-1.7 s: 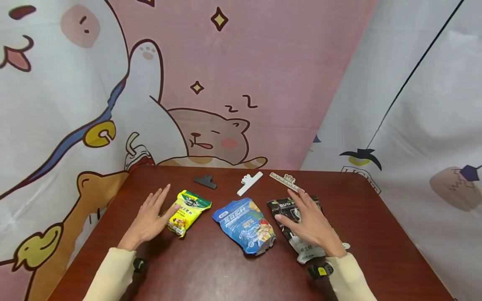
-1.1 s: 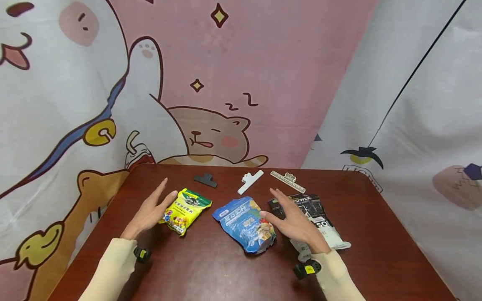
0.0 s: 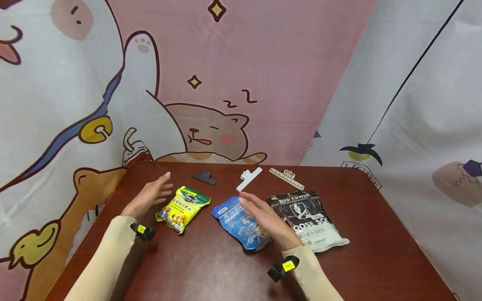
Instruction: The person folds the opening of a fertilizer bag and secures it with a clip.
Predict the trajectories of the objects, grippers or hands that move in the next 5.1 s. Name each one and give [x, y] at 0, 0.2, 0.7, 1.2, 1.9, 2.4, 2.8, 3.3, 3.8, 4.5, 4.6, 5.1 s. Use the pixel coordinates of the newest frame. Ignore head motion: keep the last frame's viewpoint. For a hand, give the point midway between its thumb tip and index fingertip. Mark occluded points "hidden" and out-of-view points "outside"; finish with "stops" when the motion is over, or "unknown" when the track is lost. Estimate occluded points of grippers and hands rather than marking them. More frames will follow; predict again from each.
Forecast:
left hand: [174, 176] [176, 177] [179, 178] [181, 180] [186, 188] [184, 190] [184, 189] [183, 189] [184, 185] [179, 183] [177, 184] [173, 188]
right hand: [245, 196] [240, 197] [230, 199] [219, 201] [208, 205] [204, 207] [204, 207] [205, 204] [204, 201] [206, 197] stops

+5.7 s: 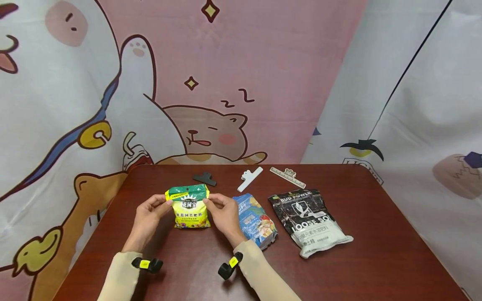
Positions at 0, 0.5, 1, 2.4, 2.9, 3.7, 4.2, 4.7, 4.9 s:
left hand: [176, 200] [175, 197] [175, 193] [180, 201] [184, 202] [191, 204] stops
right hand: [208, 199] [210, 195] [209, 193] [206, 202] [204, 202] [194, 203] stops

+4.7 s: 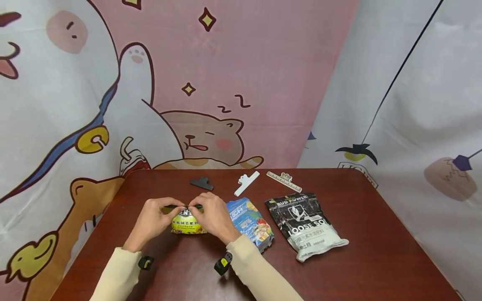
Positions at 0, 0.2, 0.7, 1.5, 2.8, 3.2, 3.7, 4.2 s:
left hand: [188, 208] [188, 209] [188, 209] [184, 209] [177, 207] stops
right hand: [194, 208] [194, 208] [195, 208] [198, 209] [205, 210] [205, 209] [205, 210] [205, 195]

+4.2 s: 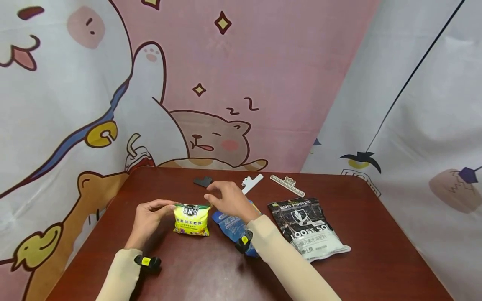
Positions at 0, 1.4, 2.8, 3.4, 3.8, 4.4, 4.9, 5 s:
right hand: [210, 194] [208, 178] [208, 180] [208, 181] [208, 181] [208, 180] stops

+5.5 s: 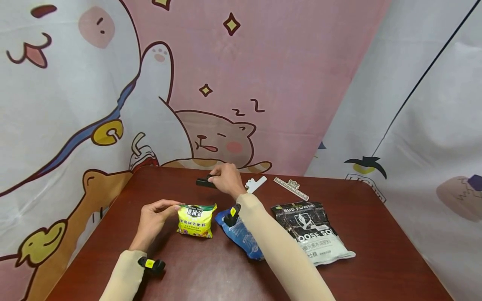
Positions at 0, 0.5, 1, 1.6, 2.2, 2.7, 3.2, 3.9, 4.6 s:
black bag clip: [206, 182] [207, 183] [206, 190] [202, 196] [196, 202] [192, 204] stops
right hand: [214, 178] [217, 178] [216, 184] [213, 191] [207, 196] [204, 197] [199, 199] [196, 199] [194, 201]

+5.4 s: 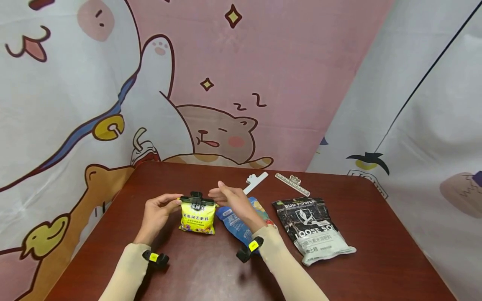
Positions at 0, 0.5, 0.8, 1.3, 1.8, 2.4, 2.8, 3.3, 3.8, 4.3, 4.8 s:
left hand: [186, 198] [185, 198] [183, 196] [181, 194] [181, 194] [182, 195] [184, 198] [185, 195] [186, 184] [195, 185] [214, 202]
right hand: [217, 188] [215, 203] [212, 202] [210, 199] [209, 199] [210, 201] [211, 202] [210, 201] [218, 195] [233, 192] [253, 189]

